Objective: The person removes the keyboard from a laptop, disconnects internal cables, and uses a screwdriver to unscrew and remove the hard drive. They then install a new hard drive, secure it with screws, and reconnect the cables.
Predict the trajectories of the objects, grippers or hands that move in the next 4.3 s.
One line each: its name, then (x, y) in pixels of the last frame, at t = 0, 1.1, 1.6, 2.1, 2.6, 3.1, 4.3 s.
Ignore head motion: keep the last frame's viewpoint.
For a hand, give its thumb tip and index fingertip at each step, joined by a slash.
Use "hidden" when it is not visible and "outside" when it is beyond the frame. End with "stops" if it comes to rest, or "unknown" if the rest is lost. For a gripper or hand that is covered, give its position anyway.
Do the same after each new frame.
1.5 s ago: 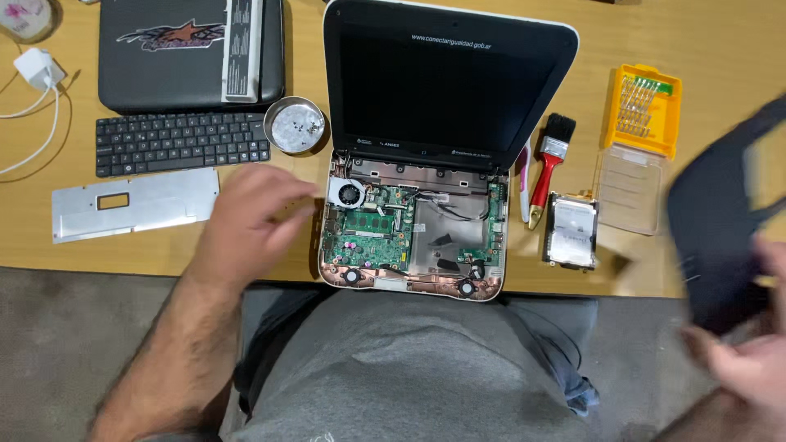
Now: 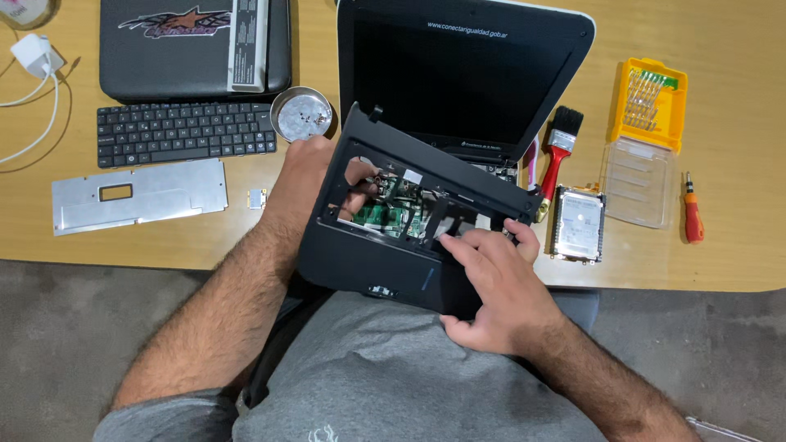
left hand: (367, 185)/(367, 174) (365, 167)/(349, 171) (366, 169)/(347, 169) (310, 158)/(337, 163) (385, 210)/(385, 202) (434, 234)/(422, 195) (443, 226)/(406, 204)
right hand: (445, 315)/(441, 235) (444, 316)/(439, 241) (446, 315)/(440, 242) (455, 305)/(440, 236) (456, 294)/(439, 228) (453, 290)/(442, 221) (450, 282)/(437, 215)

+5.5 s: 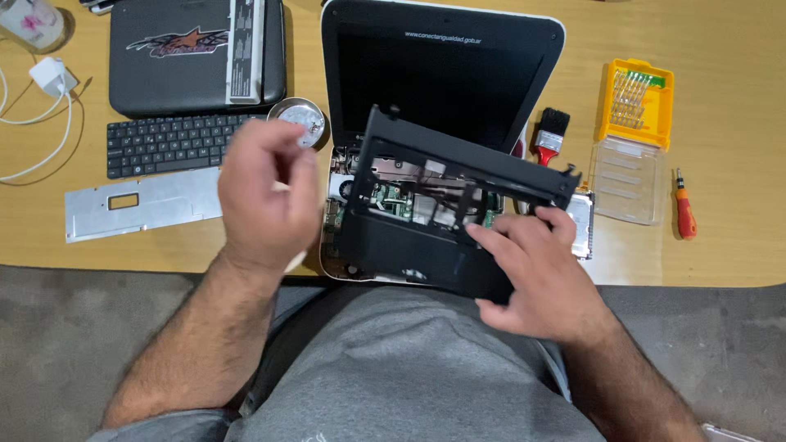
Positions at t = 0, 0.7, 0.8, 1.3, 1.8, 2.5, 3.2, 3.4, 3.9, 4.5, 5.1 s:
black laptop palmrest cover: (450, 211) (452, 220) (452, 217) (438, 207) (411, 199) (412, 202) (404, 211) (405, 211) (407, 215) stops
left hand: (298, 154)/(308, 133) (420, 151)/(416, 163) (421, 151)/(416, 168) (437, 177)/(412, 198) (402, 182)/(411, 169) (341, 180)/(330, 130) (334, 203)/(313, 153) (333, 197)/(315, 151) (333, 199)/(315, 154) (334, 205)/(319, 161) (341, 208)/(326, 166)
right hand: (481, 302)/(468, 226) (480, 308)/(476, 246) (478, 306)/(473, 243) (464, 294)/(456, 228) (443, 289)/(429, 221) (444, 288)/(427, 222) (441, 290)/(423, 226) (432, 274)/(428, 218) (430, 185)/(424, 182) (437, 212)/(433, 208) (451, 302)/(462, 239)

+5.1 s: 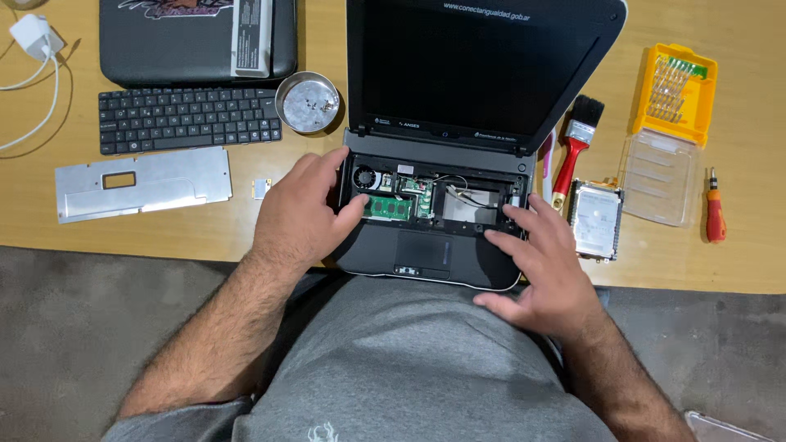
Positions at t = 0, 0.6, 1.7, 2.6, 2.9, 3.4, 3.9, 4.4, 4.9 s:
left hand: (359, 197)/(345, 150) (374, 289)/(377, 202) (382, 288)/(374, 221) stops
right hand: (470, 300)/(487, 235) (481, 294)/(489, 233) (489, 296)/(495, 243) (486, 218)/(494, 212) (481, 196)/(490, 191) (489, 198)/(495, 193) (496, 209)/(503, 203) (501, 216)/(514, 173) (503, 204)/(504, 165)

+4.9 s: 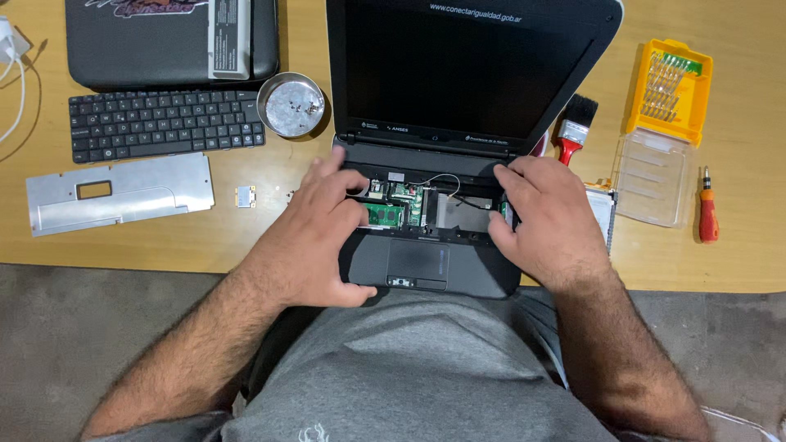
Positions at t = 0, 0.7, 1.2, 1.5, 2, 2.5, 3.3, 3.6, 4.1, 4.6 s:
left hand: (374, 293)/(362, 228) (374, 195)/(379, 154) (384, 177)/(403, 158) (391, 171)/(401, 158) (319, 137)/(310, 92) (340, 152)/(324, 135) (368, 151)/(340, 125) (372, 153)/(336, 125) (371, 156)/(333, 123) (374, 152)/(342, 127)
right hand: (492, 209)/(493, 169) (487, 185)/(487, 167) (479, 184)/(470, 168) (447, 179)/(436, 162) (475, 181)/(475, 165) (489, 180)/(486, 170) (475, 175)/(466, 166) (473, 177)/(461, 169) (475, 180)/(460, 172) (477, 181)/(465, 175)

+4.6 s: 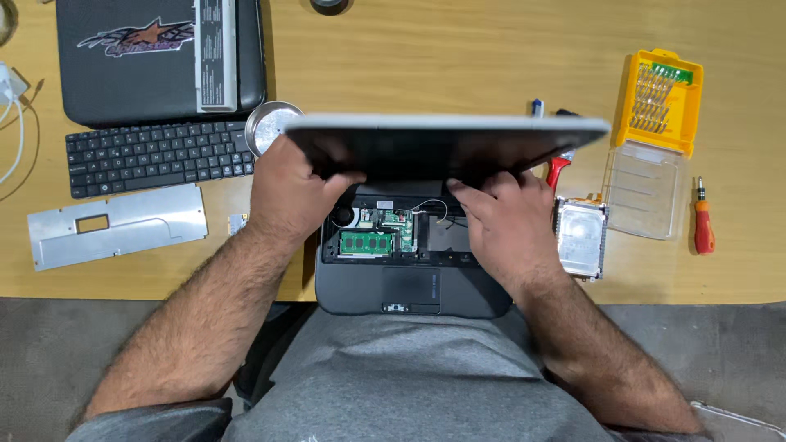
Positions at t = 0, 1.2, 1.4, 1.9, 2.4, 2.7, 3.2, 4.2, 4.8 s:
left hand: (363, 174)/(330, 151) (362, 130)/(324, 115) (357, 130)/(308, 62) (366, 144)/(302, 66) (452, 223)/(458, 202) (450, 214)/(456, 201) (446, 207)/(456, 198) (448, 214)/(454, 201) (394, 203)/(397, 182)
right hand: (466, 199)/(454, 193) (465, 202)/(463, 190) (470, 205)/(471, 190) (484, 210)/(497, 186) (496, 215)/(503, 188) (503, 212)/(514, 178) (499, 200)/(516, 114) (507, 182)/(541, 113) (451, 222)/(456, 181)

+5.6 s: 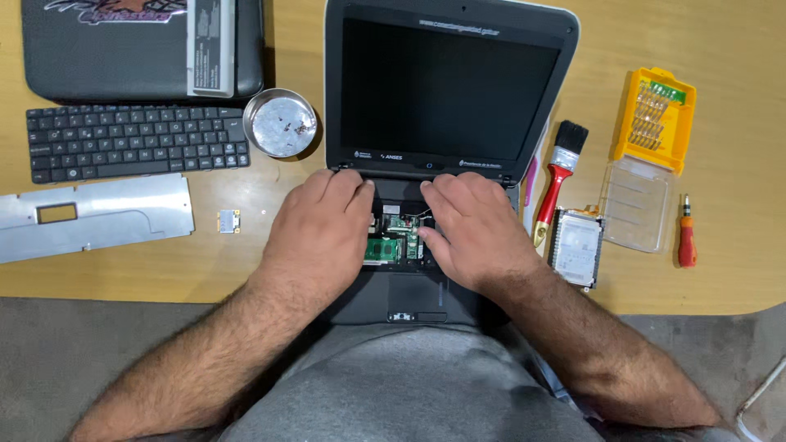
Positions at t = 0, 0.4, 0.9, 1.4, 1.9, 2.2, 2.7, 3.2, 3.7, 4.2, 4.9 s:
left hand: (369, 208)/(371, 184) (331, 218)/(329, 192) (332, 225)/(329, 194) (331, 226)/(326, 188) (334, 239)/(329, 203) (345, 279)/(339, 241) (336, 303)/(345, 260) (334, 295)/(351, 263) (356, 323)/(369, 302) (338, 321)/(339, 293) (370, 334)/(380, 319)
right hand: (421, 231)/(423, 187) (415, 233)/(412, 187) (386, 233)/(378, 192) (417, 238)/(395, 199) (463, 324)/(457, 284) (463, 316)/(459, 285) (461, 319)/(454, 283) (459, 315)/(454, 282) (461, 318)/(462, 289) (476, 326)/(482, 297) (464, 324)/(465, 322)

